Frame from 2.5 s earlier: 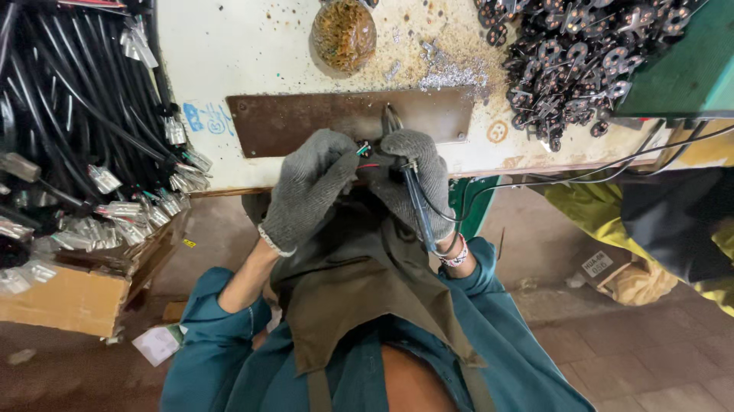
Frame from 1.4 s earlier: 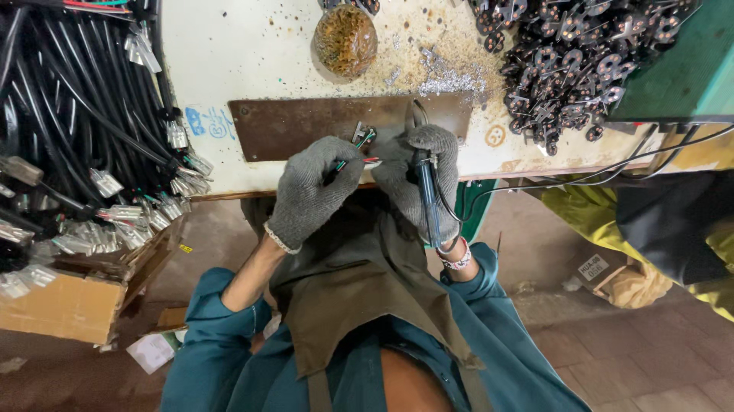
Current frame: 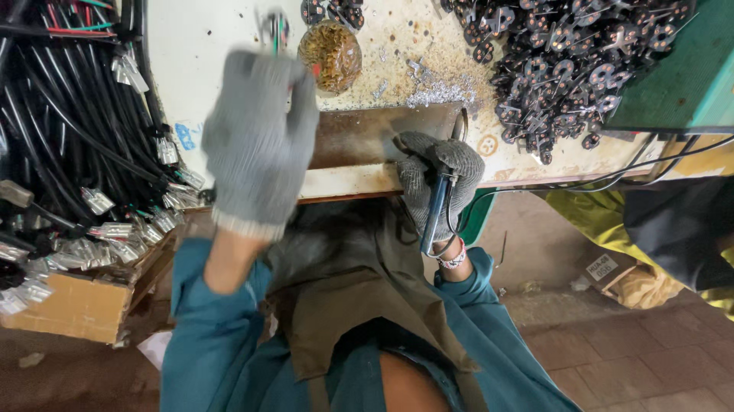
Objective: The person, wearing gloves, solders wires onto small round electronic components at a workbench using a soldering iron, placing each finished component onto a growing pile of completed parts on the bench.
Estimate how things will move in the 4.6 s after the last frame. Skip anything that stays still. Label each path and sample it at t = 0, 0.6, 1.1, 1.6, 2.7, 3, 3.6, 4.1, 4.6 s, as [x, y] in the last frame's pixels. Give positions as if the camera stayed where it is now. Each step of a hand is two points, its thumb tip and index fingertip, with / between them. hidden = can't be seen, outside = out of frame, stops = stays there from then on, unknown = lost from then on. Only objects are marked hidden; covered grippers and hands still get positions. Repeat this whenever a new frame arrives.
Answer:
blue-handled soldering iron: [442, 192] [408, 191] [407, 192] [409, 192] [418, 220] [419, 218] [422, 212] [416, 212] [416, 214]
black cable with red and green wires: [258, 120] [322, 188] [325, 182] [312, 184] stops
small round black contact plate: [275, 27] [368, 153] stops
left hand: [314, 76]/[303, 78] [359, 184]/[355, 172] [364, 172]/[362, 161] [362, 161]/[356, 150] [366, 167]/[361, 156] [364, 168]/[361, 157] [365, 167]/[359, 161] [362, 163]/[360, 154] [365, 169]/[360, 158]
right hand: [401, 160]/[432, 157] [370, 168]/[393, 158] [370, 180]/[394, 157] [369, 171]/[396, 156] [392, 193]/[394, 191] [396, 192]/[395, 186] [391, 194]/[394, 180] [390, 184]/[394, 179] [387, 196]/[396, 189]

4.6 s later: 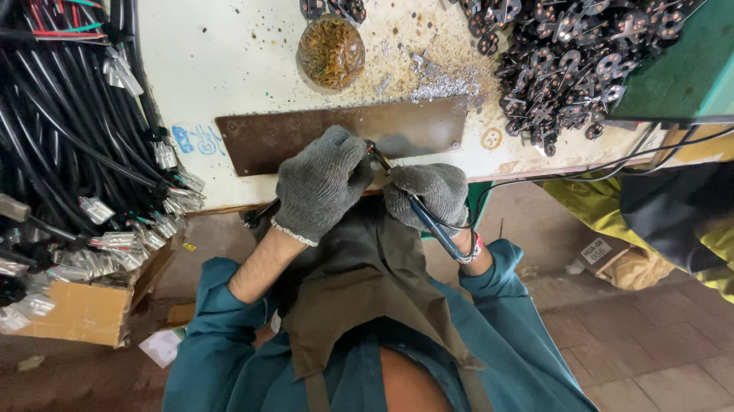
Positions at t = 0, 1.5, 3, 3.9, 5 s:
blue-handled soldering iron: [417, 207] [418, 182] [453, 177] [521, 101] [419, 188]
black cable with red and green wires: [312, 180] [277, 177] [286, 207] hidden hidden
small round black contact plate: [368, 147] [336, 133] [371, 177] hidden hidden
small round black contact plate: hidden [402, 136] [372, 121] stops
heap of round black components: [572, 62] [572, 62] [572, 62] [528, 46] [508, 55]
left hand: [365, 164]/[361, 153] [329, 141]/[326, 142] [311, 194]/[302, 163] [293, 160]/[279, 140] [71, 136]/[40, 129]
right hand: [388, 190]/[397, 182] [380, 148]/[414, 136] [435, 144]/[450, 132] [502, 57]/[550, 37] [392, 152]/[402, 148]

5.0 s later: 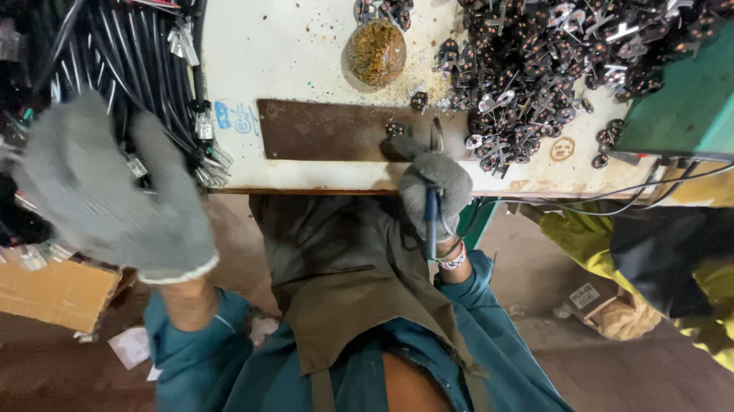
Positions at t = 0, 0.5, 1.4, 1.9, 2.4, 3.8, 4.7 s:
blue-handled soldering iron: [432, 200] [428, 194] [405, 220] [427, 201] [435, 211] [433, 204] [425, 197]
black cable with red and green wires: hidden hidden [325, 207] [336, 204] [332, 208] [328, 209] [298, 137]
left hand: [129, 101]/[106, 89] [99, 60]/[80, 44] [354, 205]/[351, 191] [365, 199]/[363, 185] [360, 201]/[354, 188] [357, 202]/[357, 195] [362, 78]/[356, 85]
right hand: [411, 163]/[420, 160] [405, 167]/[420, 156] [398, 191]/[397, 185] [378, 195]/[383, 187] [382, 200]/[385, 191] [381, 204]/[421, 167] [386, 177]/[424, 165]

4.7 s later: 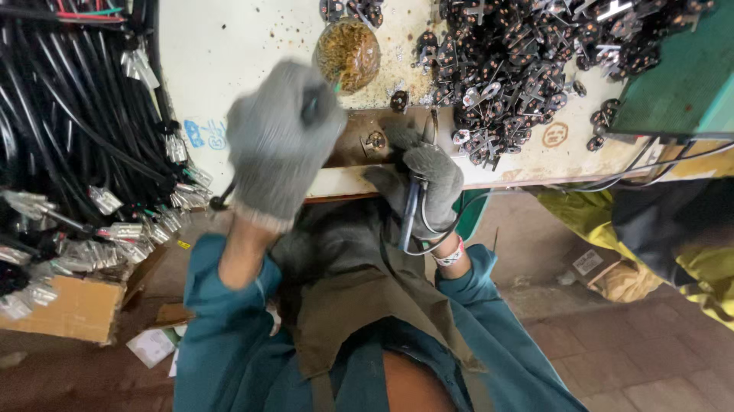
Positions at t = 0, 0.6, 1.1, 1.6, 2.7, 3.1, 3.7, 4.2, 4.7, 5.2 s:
blue-handled soldering iron: [415, 192] [433, 219] [419, 212] [422, 211] [416, 211] [450, 176] [447, 219] [416, 202] [403, 213] [426, 193]
small round black contact plate: [375, 141] [375, 141] [375, 141] [375, 141] [375, 141] [358, 147] [360, 159] [332, 164] [336, 164] [334, 157]
black cable with red and green wires: [273, 147] [295, 184] [296, 186] [299, 188] [302, 187] [299, 184] [289, 189] [298, 192] [316, 193] [325, 189]
left hand: [334, 77]/[328, 86] [354, 161]/[351, 154] [359, 165]/[356, 148] [368, 164]/[362, 145] [366, 166]/[362, 147] [363, 153]/[359, 143] [356, 165]/[350, 163] [331, 160]/[333, 164] [352, 186]/[356, 174] [359, 179]/[360, 175]
right hand: [373, 174]/[411, 159] [401, 196]/[407, 175] [394, 187]/[395, 179] [403, 188]/[400, 176] [387, 184]/[391, 179] [421, 157]/[427, 148] [408, 188]/[423, 174] [368, 176]/[388, 159] [374, 211]/[366, 178] [388, 173]/[421, 161]

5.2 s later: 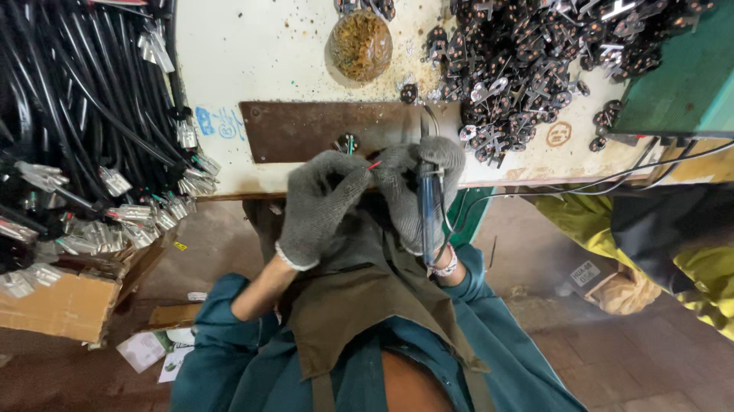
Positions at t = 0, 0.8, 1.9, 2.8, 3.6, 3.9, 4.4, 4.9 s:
blue-handled soldering iron: [430, 191] [440, 191] [411, 185] [427, 209] [424, 204] [422, 204] [420, 208] [417, 209]
small round black contact plate: [349, 143] [312, 75] [373, 141] [373, 143] [373, 139] [372, 140] stops
black cable with red and green wires: [330, 185] [298, 147] [317, 179] stops
left hand: [364, 177]/[365, 173] [342, 116]/[333, 116] [362, 153]/[356, 143] [364, 154]/[360, 143] [367, 146]/[363, 144] [364, 150]/[360, 142] [367, 158]/[362, 149] [365, 160]/[360, 150]
right hand: [392, 171]/[426, 159] [400, 159]/[410, 155] [369, 164]/[394, 150] [393, 191]/[407, 177] [395, 183]/[402, 168] [394, 185]/[398, 170] [404, 175]/[400, 185] [385, 185]/[392, 177]

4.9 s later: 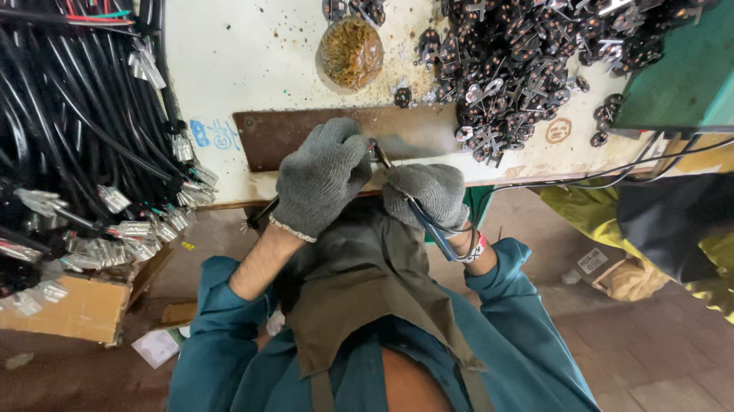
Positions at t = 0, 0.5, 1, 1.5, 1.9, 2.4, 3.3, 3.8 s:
blue-handled soldering iron: [416, 208] [463, 229] [418, 184] [415, 167] [389, 188] [448, 213] [438, 171] [430, 176]
small round black contact plate: [370, 145] [340, 139] [343, 137] [344, 135] [343, 136] [371, 149] hidden hidden
black cable with red and green wires: [310, 183] [284, 178] [284, 179] [285, 178] [284, 178] [303, 183] hidden hidden
small round black contact plate: [403, 97] [403, 97] [393, 120] [395, 117] [390, 118] [384, 119] stops
left hand: [362, 161]/[357, 151] [336, 145]/[337, 142] [335, 145]/[333, 141] [333, 141]/[333, 139] [336, 137]/[332, 143] [365, 156]/[361, 151] [312, 144]/[328, 112] [70, 164]/[21, 134]
right hand: [383, 185]/[389, 178] [443, 193]/[448, 173] [399, 140]/[405, 141] [391, 142]/[406, 119] [389, 155]/[383, 133] [404, 173]/[412, 169] [412, 135]/[439, 131] [405, 141]/[429, 137]

